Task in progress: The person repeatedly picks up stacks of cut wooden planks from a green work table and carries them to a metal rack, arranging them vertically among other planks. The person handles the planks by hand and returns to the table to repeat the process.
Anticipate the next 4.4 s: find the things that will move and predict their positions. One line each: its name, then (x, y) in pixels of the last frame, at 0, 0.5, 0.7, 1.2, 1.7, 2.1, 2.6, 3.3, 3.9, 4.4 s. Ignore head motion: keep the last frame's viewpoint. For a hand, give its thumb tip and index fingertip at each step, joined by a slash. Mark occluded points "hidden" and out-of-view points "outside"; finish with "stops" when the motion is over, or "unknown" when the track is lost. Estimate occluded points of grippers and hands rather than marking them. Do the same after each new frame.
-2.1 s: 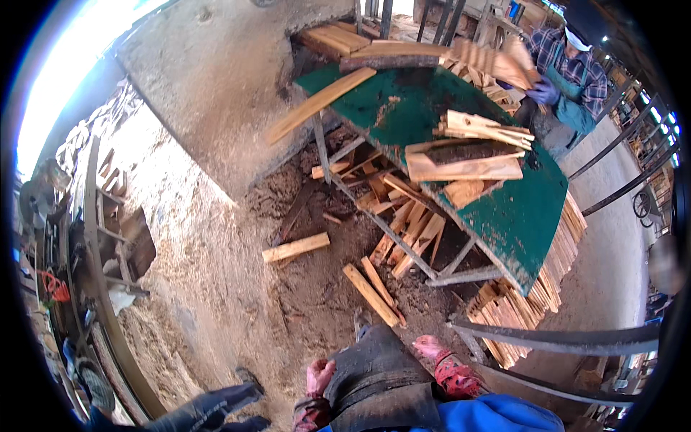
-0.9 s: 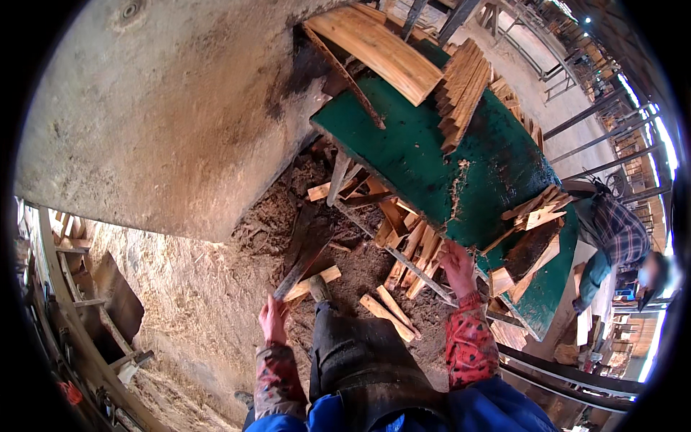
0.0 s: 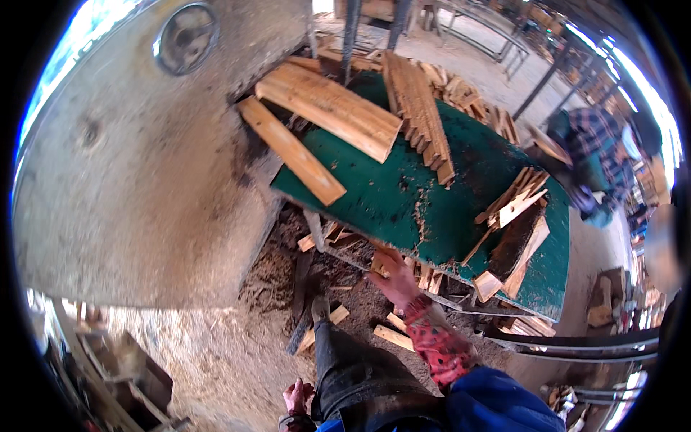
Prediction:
long plank with reddish bark on its back: (292, 150) (291, 148) (296, 167) (311, 242) (438, 216) (527, 290) (522, 255) (516, 247) (502, 275) (505, 288)
bundle of wood offcuts and bark slabs: (515, 229) (515, 229) (515, 229) (515, 229) (515, 229) (515, 229) (515, 229) (517, 213) (501, 238) (500, 254)
short board partly covered in red bark: (506, 257) (506, 257) (506, 257) (506, 257) (506, 257) (506, 257) (506, 257) (506, 257) (485, 283) hidden
left hand: (296, 380)/(303, 383) (262, 317)/(262, 319) (258, 284)/(263, 286) (307, 247)/(320, 249) (410, 288)/(410, 280) (482, 306)/(473, 289) (487, 173)/(476, 148) (478, 196)/(469, 186) (477, 219)/(466, 208) (481, 243)/(468, 228)
right hand: (369, 275)/(376, 253) (325, 223)/(333, 191) (322, 243)/(331, 211) (332, 324)/(345, 290) (427, 310)/(424, 281) (489, 306)/(488, 299) (501, 262)/(501, 267) (492, 258)/(498, 261) (485, 294)/(472, 280) (477, 298)/(469, 290)

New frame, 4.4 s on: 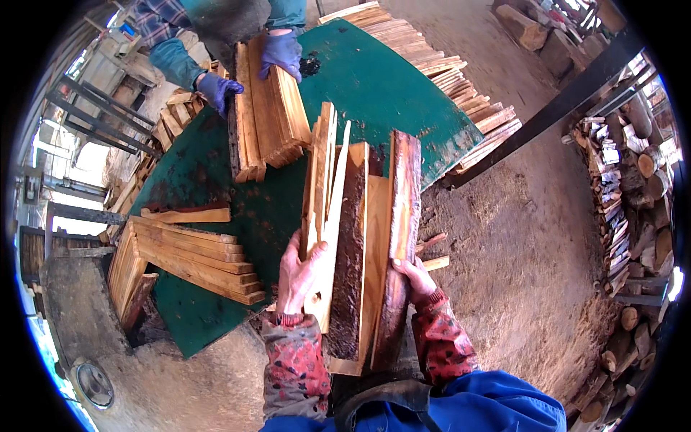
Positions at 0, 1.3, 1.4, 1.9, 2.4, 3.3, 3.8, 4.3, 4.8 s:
long plank with reddish bark on its back: (401, 246) (401, 275) (412, 275) (510, 297) (573, 299) (621, 250) (635, 223) (633, 210) (631, 197)
bundle of wood offcuts and bark slabs: (345, 246) (352, 273) (359, 266) (472, 275) (553, 272) (605, 227) (617, 206) (616, 199) (610, 194)
left hand: (328, 245)/(312, 230) (334, 276)/(331, 258) (339, 274)/(335, 256) (429, 274)/(420, 250) (530, 268)/(525, 255) (598, 218)/(592, 214) (613, 197)/(606, 197) (618, 190)/(611, 192) (607, 187)/(600, 190)
right hand: (395, 262)/(388, 250) (392, 296)/(395, 273) (397, 298)/(401, 272) (475, 311)/(471, 288) (547, 307)/(537, 301) (601, 255)/(595, 254) (619, 228)/(613, 230) (621, 219)/(615, 229) (618, 208)/(613, 211)

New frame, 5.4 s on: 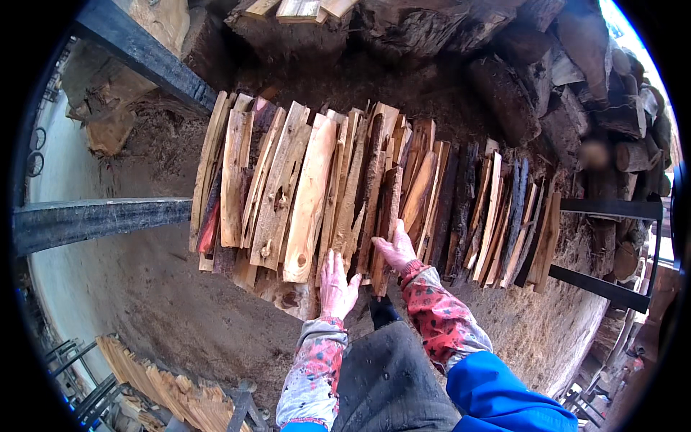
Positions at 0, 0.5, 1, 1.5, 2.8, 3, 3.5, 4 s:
short board partly covered in red bark: (387, 232) (400, 247) (406, 265) (393, 299) (386, 397) (389, 397) (371, 407) outside
left hand: (357, 276)/(336, 253) (351, 284)/(331, 257) (347, 293)/(326, 269) (384, 328)/(374, 313) (403, 398)/(405, 385) (400, 396)/(401, 383) (379, 405)/(380, 395) outside/(364, 426)
right hand: (374, 238)/(389, 219) (399, 250)/(400, 242) (409, 263)/(404, 263) (395, 320)/(385, 310) (404, 394)/(396, 383) (401, 397)/(394, 387) (374, 408)/(371, 399) outside

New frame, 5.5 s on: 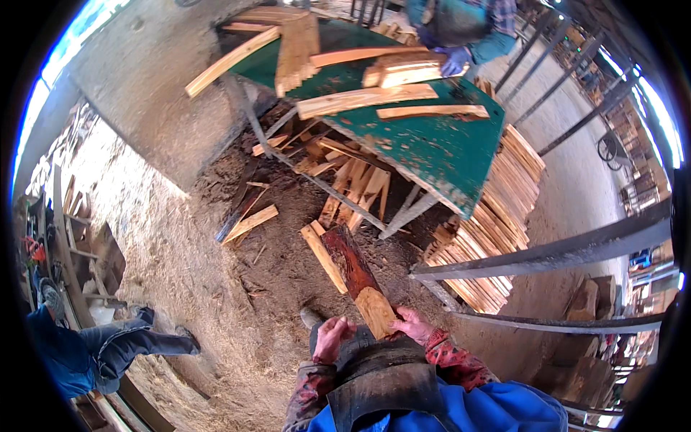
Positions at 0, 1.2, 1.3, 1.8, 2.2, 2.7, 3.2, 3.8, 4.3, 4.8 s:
short board partly covered in red bark: (358, 281) (258, 259) (256, 246) (224, 226) (265, 208) (245, 201) (210, 146) (230, 57) (274, 20) outside
left hand: (338, 317)/(345, 319) (223, 235)/(226, 233) (223, 220)/(227, 219) (203, 202)/(208, 207) (253, 201)/(257, 200) (232, 193)/(234, 195) (198, 143)/(200, 142) (215, 170)/(227, 172) (230, 169)/(238, 173) (229, 176)/(236, 182)
right hand: (386, 322)/(380, 310) (300, 288)/(297, 282) (295, 281)/(294, 274) (242, 250)/(255, 249) (266, 234)/(275, 245) (258, 232)/(264, 237) (211, 169)/(219, 176) (223, 85)/(229, 91) (261, 45)/(265, 50) outside

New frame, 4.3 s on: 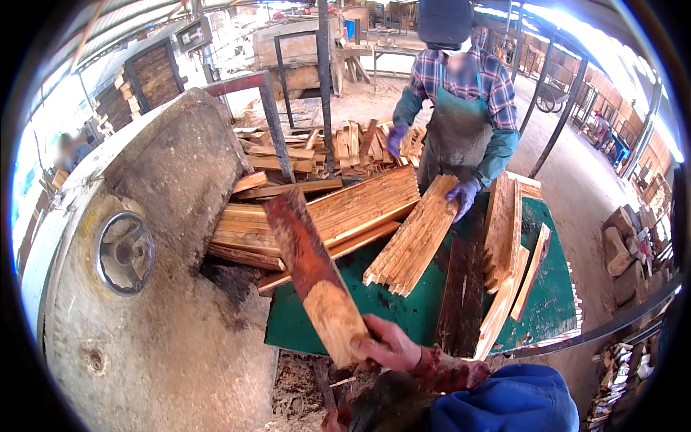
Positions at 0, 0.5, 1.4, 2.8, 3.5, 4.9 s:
short board partly covered in red bark: (315, 275) (380, 91) hidden hidden hidden hidden
pair of dark bark slabs: (462, 286) (462, 286) (446, 329) (427, 322) (427, 324) (455, 316)
narrow bark-backed slat: (531, 271) (531, 271) (531, 271) (551, 267) (554, 273) (539, 288)
left hand: (333, 410)/(343, 408) (336, 415)/(347, 414) (339, 401)/(345, 402) (395, 383)/(393, 377) (403, 395)/(397, 390) (411, 375)/(407, 377)
right hand: (355, 344)/(350, 336) (405, 118)/(416, 114) (447, 364)/(471, 344) (532, 307)/(539, 303) (534, 318)/(534, 316) (407, 398)/(433, 379)

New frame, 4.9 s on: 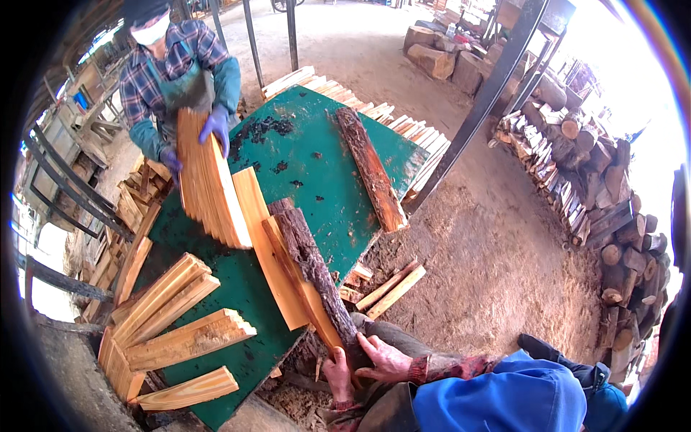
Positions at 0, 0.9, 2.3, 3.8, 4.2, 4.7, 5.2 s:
pair of dark bark slabs: (311, 281) (328, 270) (307, 425) outside outside outside (295, 392)
narrow bark-backed slat: (370, 170) (357, 243) outside hidden hidden hidden hidden
smooth striped plank: (187, 391) (187, 391) (187, 391) outside outside outside (257, 417)
left hand: (344, 347)/(345, 348) (374, 333)/(357, 334) (338, 427)/(330, 401) (320, 431)/(321, 411) (323, 429)/(321, 411) (285, 431)/(284, 416) (268, 428)/(270, 414)
right hand: (360, 371)/(362, 335) (387, 314)/(394, 275) (374, 412)/(345, 394) (364, 419)/(332, 418) (372, 419)/(338, 419) (336, 386)/(309, 380) (308, 330)/(297, 318)

